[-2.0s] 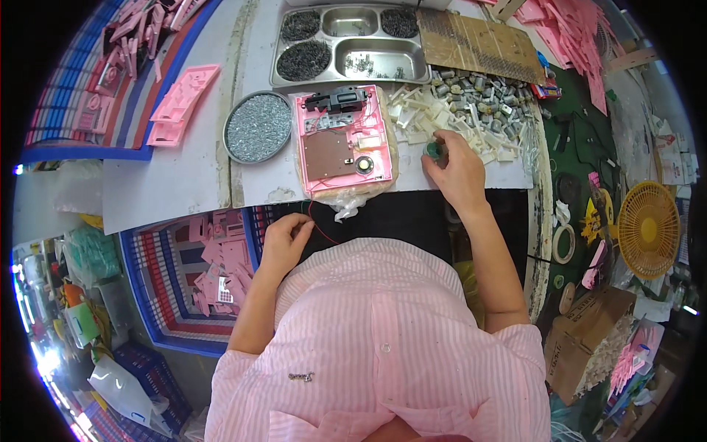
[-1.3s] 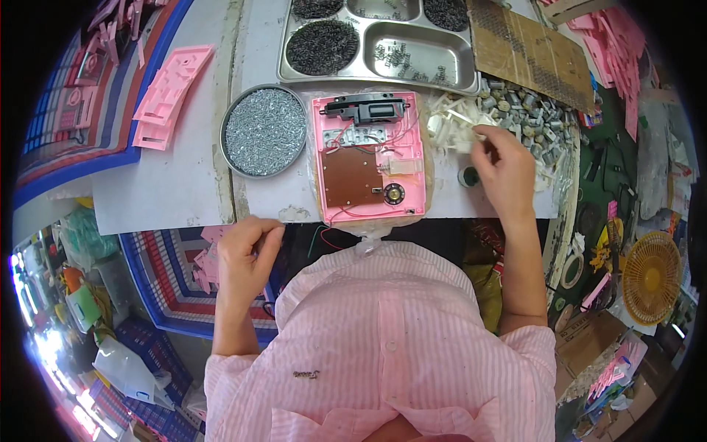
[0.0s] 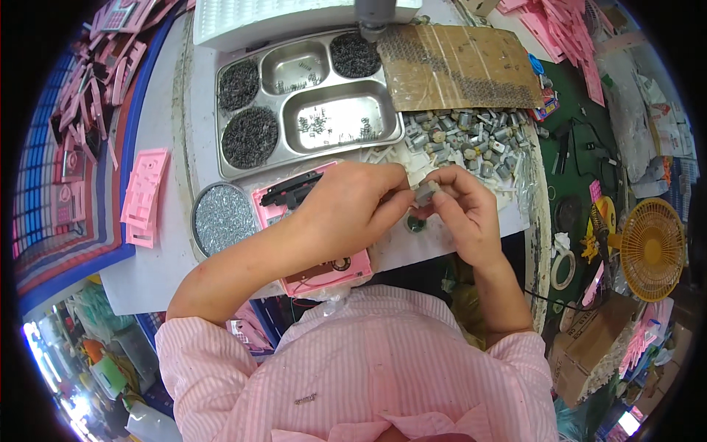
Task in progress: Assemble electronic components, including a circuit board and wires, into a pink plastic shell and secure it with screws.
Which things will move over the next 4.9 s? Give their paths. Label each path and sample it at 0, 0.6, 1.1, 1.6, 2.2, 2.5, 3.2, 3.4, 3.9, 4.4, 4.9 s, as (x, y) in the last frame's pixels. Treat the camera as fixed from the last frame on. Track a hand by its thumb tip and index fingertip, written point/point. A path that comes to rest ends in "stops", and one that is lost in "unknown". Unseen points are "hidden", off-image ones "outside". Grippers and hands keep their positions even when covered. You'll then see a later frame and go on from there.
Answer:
small silver motor: (425, 193) (482, 168) (491, 178) (466, 203) (422, 218) (440, 210) (376, 260) (380, 263) (369, 274) (358, 284) (383, 233)
left hand: (405, 200)/(394, 196) (448, 114)/(453, 104) (446, 78)/(450, 74) (448, 100)/(448, 91) (333, 278)/(336, 266) (346, 281)/(350, 271) (363, 280)/(356, 261) (365, 283)/(357, 263) (353, 280)/(346, 273) (346, 286)/(339, 280) (340, 215)/(325, 207)
right hand: (433, 196)/(426, 179) (468, 175)/(470, 155) (481, 197)/(493, 167) (464, 218)/(466, 188) (430, 226)/(424, 204) (439, 229)/(435, 199) (381, 275)/(374, 239) (385, 277)/(376, 240) (379, 274)/(369, 258) (372, 285)/(361, 281) (389, 235)/(384, 228)

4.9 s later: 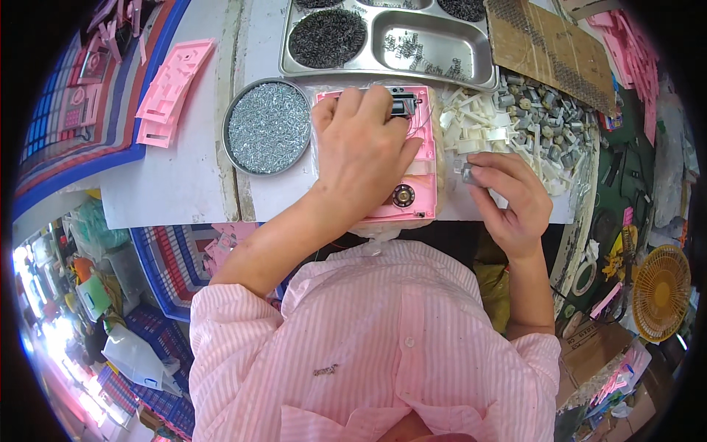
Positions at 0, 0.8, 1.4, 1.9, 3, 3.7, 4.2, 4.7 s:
small silver motor: (470, 173) (419, 134) hidden hidden hidden (422, 133) stops
black soldering iron: hidden hidden hidden hidden hidden (617, 279) (555, 239) (494, 215)
left hand: (414, 144)/(399, 130) (360, 134)/(355, 129) (373, 132)/(370, 122) (350, 144)/(366, 121) (390, 166)/(400, 153) (393, 146)/(391, 142) (407, 146)/(405, 137) (409, 147)/(406, 138)
right hand: (468, 179)/(477, 167) (424, 146)/(429, 126) (394, 145)/(395, 131) (397, 143)/(400, 133) (412, 186)/(411, 178) (615, 270)/(620, 270) (556, 243)/(565, 239) (473, 207)/(491, 195)

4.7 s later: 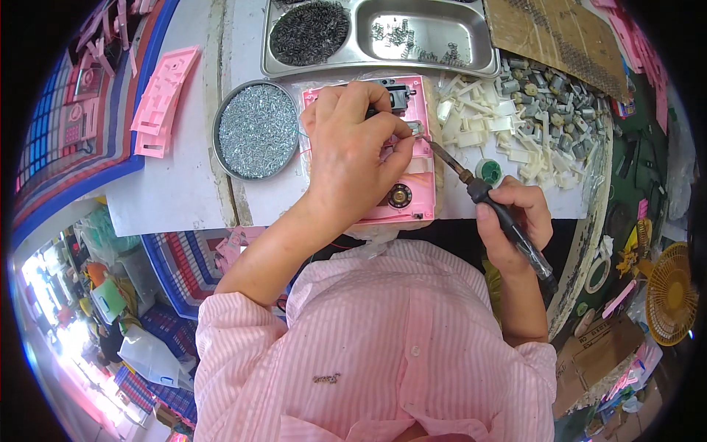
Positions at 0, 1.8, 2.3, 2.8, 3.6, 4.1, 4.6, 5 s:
right hand: (476, 207)/(495, 193) (476, 209)/(496, 199) (471, 207)/(490, 196) (475, 207)/(495, 199) (477, 204)/(499, 194) (475, 199)/(494, 190) (470, 192)/(489, 183) (478, 197)/(500, 188)

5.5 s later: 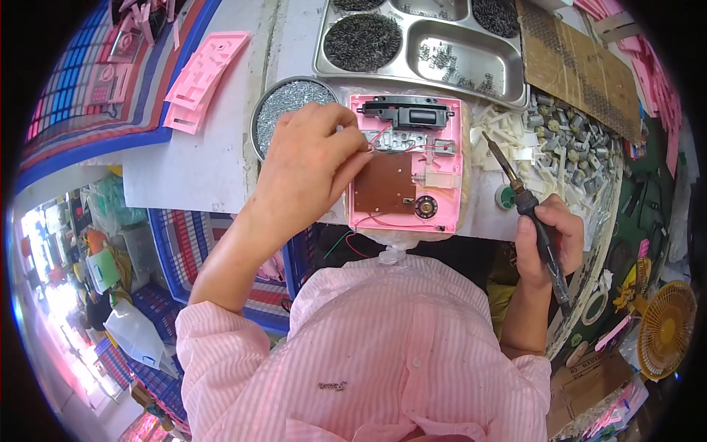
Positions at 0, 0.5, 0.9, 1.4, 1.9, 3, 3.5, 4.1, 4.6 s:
black soldering iron: (538, 224) (458, 130) (460, 147) (509, 201) (497, 197) (498, 179) (502, 186) (520, 201) (497, 180)
left hand: (362, 156)/(360, 145) (411, 145)/(406, 137) (402, 143)/(398, 143) (404, 137)/(394, 135) stops
right hand: (518, 215)/(541, 208) (426, 138)/(433, 90) (438, 153)/(452, 112) (483, 193)/(499, 170) (470, 191)/(483, 169) (472, 179)/(479, 156) (479, 188)/(491, 162) (498, 201)/(512, 175) (472, 177)/(478, 156)

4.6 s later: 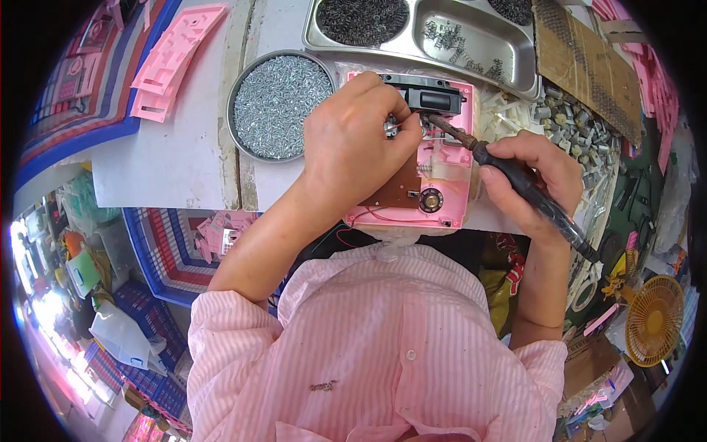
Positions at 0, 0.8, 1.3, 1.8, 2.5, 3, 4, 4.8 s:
black soldering iron: (513, 177) (558, 216) (575, 225) (586, 234) (585, 234) (483, 175) (513, 260) (525, 264)
left hand: (409, 120)/(395, 122) (407, 118)/(395, 121) (405, 116)/(393, 117) (427, 189)/(429, 176) (429, 181)/(435, 172) (427, 183)/(421, 179) (428, 190)/(436, 183) (425, 201)/(436, 189)
right hand: (485, 171)/(495, 149) (536, 212)/(556, 189) (559, 218)/(579, 199) (573, 225)/(592, 211) (565, 231)/(584, 210) (455, 184)/(475, 136) (497, 252)/(502, 237) (508, 258)/(512, 242)

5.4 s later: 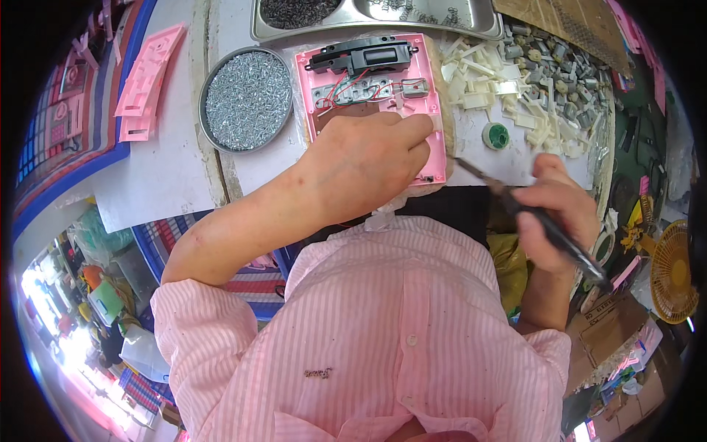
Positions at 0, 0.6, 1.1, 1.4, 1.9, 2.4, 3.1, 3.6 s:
black soldering iron: (539, 219) (643, 294) hidden hidden hidden hidden hidden hidden
left hand: (402, 166)/(413, 151) (392, 151)/(407, 137) (389, 173)/(401, 143) (397, 149)/(410, 123) (374, 121)/(385, 108) (371, 121)/(384, 101) (359, 192)/(389, 128) (352, 165)/(401, 113)
right hand: (526, 216)/(530, 192) (651, 275)/(649, 276) (490, 202)/(494, 184) (423, 173)/(432, 145) (422, 91)/(442, 88) (414, 99)/(428, 97) (618, 38)/(624, 41) unknown

